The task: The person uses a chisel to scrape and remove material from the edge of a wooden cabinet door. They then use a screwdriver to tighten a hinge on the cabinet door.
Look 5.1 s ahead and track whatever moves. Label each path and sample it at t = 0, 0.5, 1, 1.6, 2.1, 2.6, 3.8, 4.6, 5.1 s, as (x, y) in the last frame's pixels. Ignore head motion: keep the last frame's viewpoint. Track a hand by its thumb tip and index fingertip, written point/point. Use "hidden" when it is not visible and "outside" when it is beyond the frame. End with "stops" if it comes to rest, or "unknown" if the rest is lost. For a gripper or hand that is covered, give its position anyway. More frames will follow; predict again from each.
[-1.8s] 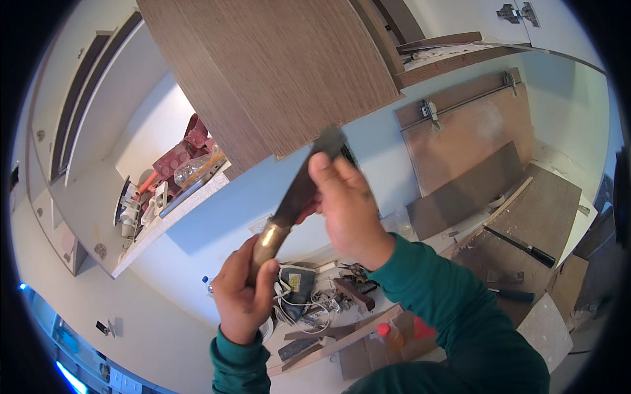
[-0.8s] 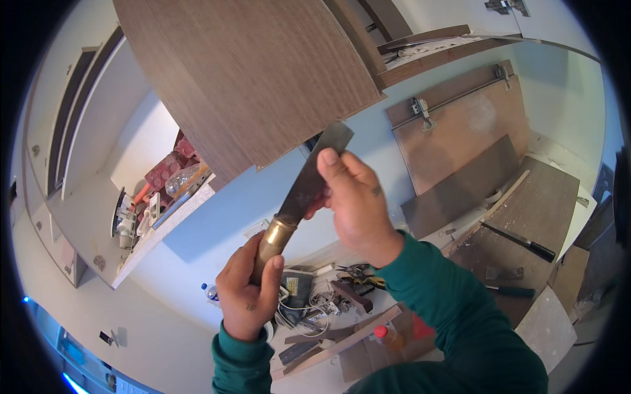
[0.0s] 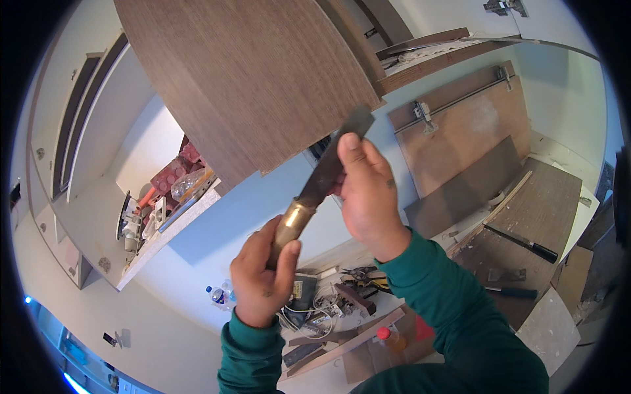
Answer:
flat steel chisel with brass-collared wooden handle: (313, 191) (281, 225) (296, 209) (299, 202) (306, 197) (321, 200) (301, 208) (291, 212) (312, 195)
left hand: (293, 246)/(278, 221) (272, 277)/(256, 257) (279, 261)/(264, 239) (281, 256)/(269, 234) (287, 252)/(273, 229) (302, 258)/(286, 235) (286, 265)/(268, 243) (277, 265)/(260, 241) (290, 253)/(274, 228)
right hand: (352, 135)/(329, 150) (310, 168)/(293, 189) (330, 155)/(309, 169) (335, 146)/(313, 164) (341, 144)/(319, 158) (354, 148)/(334, 168) (333, 152)/(311, 172) (327, 156)/(305, 175) (354, 139)/(329, 156)

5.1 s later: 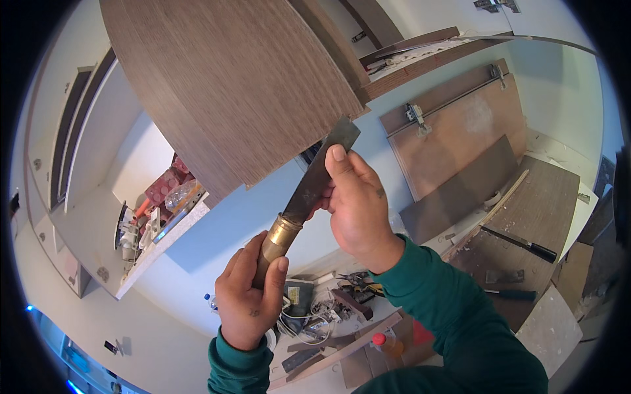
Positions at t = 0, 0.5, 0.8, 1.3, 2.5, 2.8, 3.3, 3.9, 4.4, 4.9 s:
flat steel chisel with brass-collared wooden handle: (300, 204) (285, 219) (290, 214) (290, 208) (339, 180) (364, 212) (323, 290) (332, 299) (339, 270) (319, 225)
left hand: (280, 262)/(263, 237) (272, 276)/(254, 252) (273, 275)/(254, 251) (273, 263)/(257, 239) (306, 245)/(288, 219) (342, 265)/(323, 236) (314, 332)/(312, 319) (323, 337)/(323, 328) (330, 316)/(315, 295) (312, 281)/(288, 249)
right hand: (339, 147)/(315, 164) (320, 158)/(298, 180) (323, 156)/(300, 176) (329, 150)/(307, 170) (369, 129)/(347, 143) (409, 149)/(384, 159) (386, 125)/(378, 105) (420, 150)/(433, 154) (370, 240)/(360, 237) (352, 148)/(331, 169)

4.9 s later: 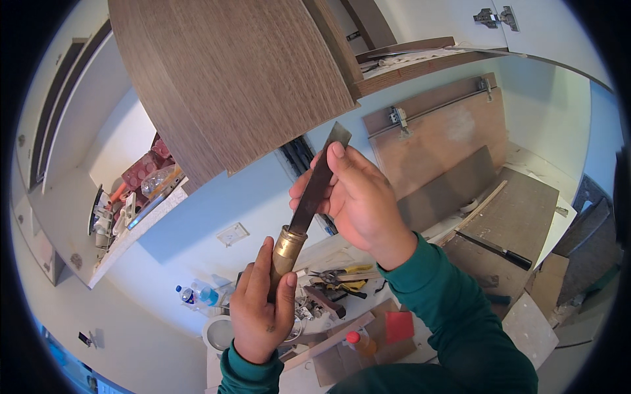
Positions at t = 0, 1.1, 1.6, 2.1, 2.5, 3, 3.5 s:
flat steel chisel with brass-collared wooden handle: (301, 218) (283, 203) (288, 194) (281, 194) (295, 187) (330, 194) (337, 266)
left hand: (290, 275)/(267, 241) (264, 261)/(244, 226) (263, 252)/(247, 215) (260, 252)/(243, 218) (267, 246)/(253, 212) (305, 250)/(290, 212) (330, 310)/(313, 287)
right hand: (340, 143)/(317, 162) (330, 128)/(302, 150) (340, 123)/(309, 143) (336, 124)/(307, 145) (346, 118)/(318, 137) (388, 129)/(359, 144) (359, 261)/(333, 261)

